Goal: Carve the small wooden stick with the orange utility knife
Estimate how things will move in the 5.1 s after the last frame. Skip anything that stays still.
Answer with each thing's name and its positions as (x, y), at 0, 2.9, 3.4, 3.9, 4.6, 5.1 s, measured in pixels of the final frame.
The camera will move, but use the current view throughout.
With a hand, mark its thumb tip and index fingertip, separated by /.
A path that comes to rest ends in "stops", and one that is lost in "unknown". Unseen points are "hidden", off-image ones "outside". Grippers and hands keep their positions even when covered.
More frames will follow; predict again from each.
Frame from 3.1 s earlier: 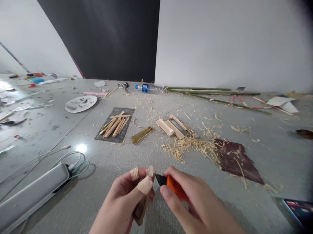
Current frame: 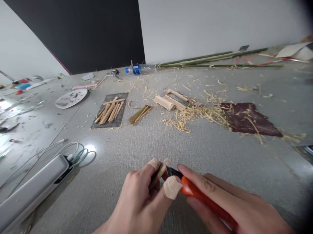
small wooden stick: (160, 173) (160, 175) (162, 182) (163, 179) (167, 176) (149, 158)
orange utility knife: (198, 194) hidden hidden hidden (216, 175) (183, 149)
left hand: (182, 184)/(163, 194) (182, 179)/(166, 190) (190, 185)/(172, 193) (185, 180)/(167, 194) (186, 180)/(175, 193) (163, 160)/(158, 170)

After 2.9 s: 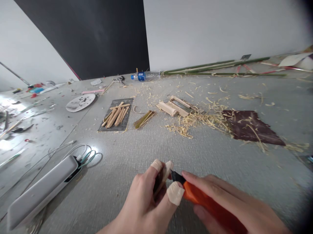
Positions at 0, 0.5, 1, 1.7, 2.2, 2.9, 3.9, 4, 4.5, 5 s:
small wooden stick: (162, 178) (165, 184) (166, 182) (169, 180) (153, 161) (147, 162) (148, 165) (147, 164) (148, 164) (152, 171)
orange utility knife: hidden hidden hidden (216, 180) (185, 154) (167, 154) (165, 158) (165, 157) (165, 155) (171, 144)
left hand: (183, 182)/(168, 192) (190, 187)/(174, 195) (186, 183)/(170, 197) (187, 184)/(176, 196) (166, 164)/(161, 173) (170, 166)/(159, 172) (171, 169)/(147, 176) (171, 167)/(147, 178) (171, 162)/(156, 191) (174, 173)/(163, 197)

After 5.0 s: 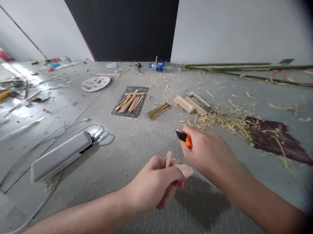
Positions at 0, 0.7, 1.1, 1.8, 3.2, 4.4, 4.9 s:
orange utility knife: (186, 140) (189, 149) (189, 151) (186, 159) (188, 146) (188, 162) (184, 161)
left hand: (193, 168)/(178, 187) (187, 176)/(182, 196) (184, 173)/(181, 192) (197, 166)/(178, 187) (183, 191)/(159, 182) (193, 184)/(175, 185) (204, 177)/(171, 181)
right hand: (183, 139)/(186, 143) (176, 140)/(191, 155) (175, 142)/(191, 156) (179, 151)/(186, 161) (184, 140)/(188, 151) (179, 150)/(189, 163) (177, 150)/(185, 165)

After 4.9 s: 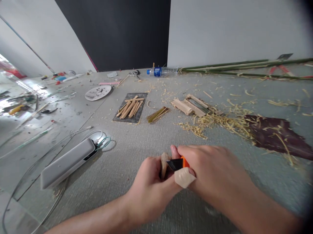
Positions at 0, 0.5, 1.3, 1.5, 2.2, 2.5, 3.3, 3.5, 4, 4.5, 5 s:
small wooden stick: (164, 166) (188, 188) (162, 159) (164, 161) (164, 170) (164, 164) (165, 161) (164, 161) (162, 167) (163, 168) (164, 170)
orange utility knife: (182, 163) (195, 134) (182, 159) (182, 161) (181, 166) (178, 156) (187, 149) (185, 152) (183, 162) (182, 164) (180, 167)
left hand: (199, 177)/(169, 182) (222, 203)/(186, 216) (181, 170)/(165, 177) (181, 171)/(166, 177) (197, 179)/(166, 187) (197, 169)/(174, 192) (185, 159)/(178, 181) (186, 162)/(179, 181) (197, 177)/(169, 184) (203, 184)/(177, 186) (201, 182)/(169, 188)
right hand: (175, 152)/(183, 167) (197, 134)/(193, 137) (176, 149)/(183, 159) (176, 151)/(183, 162) (176, 152)/(183, 166) (182, 146)/(183, 155) (185, 147)/(183, 146) (182, 147)/(187, 153) (178, 158)/(185, 164) (178, 162)/(184, 165) (178, 170)/(185, 171)

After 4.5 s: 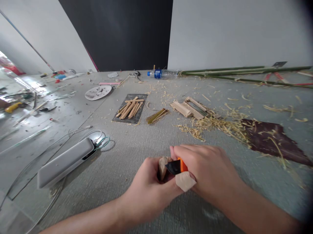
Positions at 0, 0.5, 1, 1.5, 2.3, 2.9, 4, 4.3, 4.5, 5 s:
small wooden stick: (162, 168) (163, 171) (183, 198) (162, 162) (163, 161) (162, 164) (163, 172) (170, 178) (164, 169) (163, 169)
orange utility knife: (180, 166) (179, 168) (178, 144) (184, 155) (184, 151) (180, 160) (178, 166) (188, 145) (184, 153) (182, 165)
left hand: (201, 184)/(175, 187) (199, 183)/(167, 188) (205, 180)/(181, 212) (185, 164)/(174, 187) (187, 168)/(173, 171) (194, 177)/(165, 180) (199, 181)/(164, 194) (203, 179)/(173, 202) (195, 172)/(168, 194) (192, 182)/(164, 190)
right hand: (177, 163)/(182, 166) (177, 171)/(183, 173) (184, 148)/(180, 151) (177, 151)/(181, 156) (178, 152)/(178, 151) (174, 160)/(183, 165) (178, 162)/(180, 166) (192, 147)/(191, 152) (187, 156)/(187, 158) (180, 165)/(184, 167)

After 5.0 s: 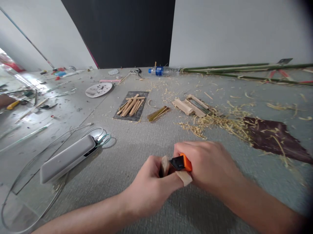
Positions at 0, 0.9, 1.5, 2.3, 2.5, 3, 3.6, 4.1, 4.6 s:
small wooden stick: (165, 166) (165, 170) (168, 172) (166, 169) (166, 169) (166, 173) (170, 171) (168, 164) (168, 164)
orange utility knife: (183, 162) (180, 166) (188, 134) (184, 163) (184, 164) (182, 169) (187, 150) (188, 154) (186, 161)
left hand: (194, 178)/(166, 186) (200, 182)/(167, 186) (193, 166)/(173, 200) (200, 184)/(165, 184) (202, 185)/(169, 184) (203, 190)/(169, 188) (201, 182)/(169, 187) (195, 174)/(171, 178) (202, 181)/(170, 180)
right hand: (181, 162)/(185, 164) (179, 166)/(185, 168) (193, 140)/(195, 146) (182, 164)/(184, 164) (181, 163)/(184, 164) (177, 168)/(183, 170) (190, 152)/(192, 156) (183, 158)/(190, 160) (181, 163)/(185, 163)

